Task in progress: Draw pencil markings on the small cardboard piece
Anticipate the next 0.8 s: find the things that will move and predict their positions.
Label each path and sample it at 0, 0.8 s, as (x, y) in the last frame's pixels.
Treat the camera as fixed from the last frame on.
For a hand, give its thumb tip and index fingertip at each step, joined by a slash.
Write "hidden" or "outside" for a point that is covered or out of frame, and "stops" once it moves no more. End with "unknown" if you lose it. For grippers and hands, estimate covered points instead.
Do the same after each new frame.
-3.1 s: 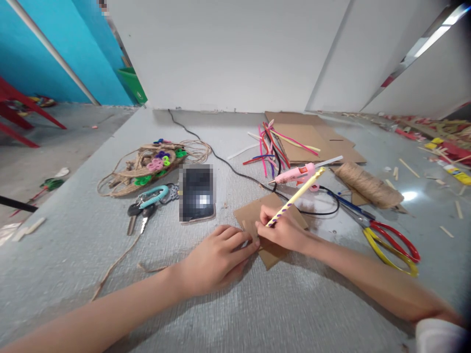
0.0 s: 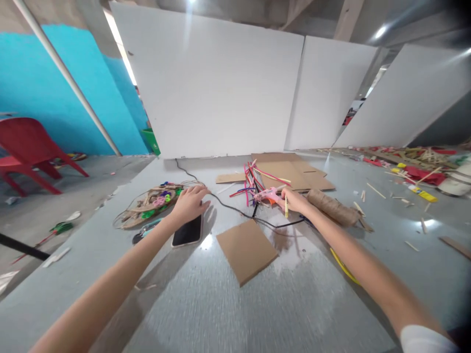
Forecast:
yellow striped pencil: (286, 205) (287, 220)
left hand: (208, 201)/(210, 194) (200, 211)/(184, 202)

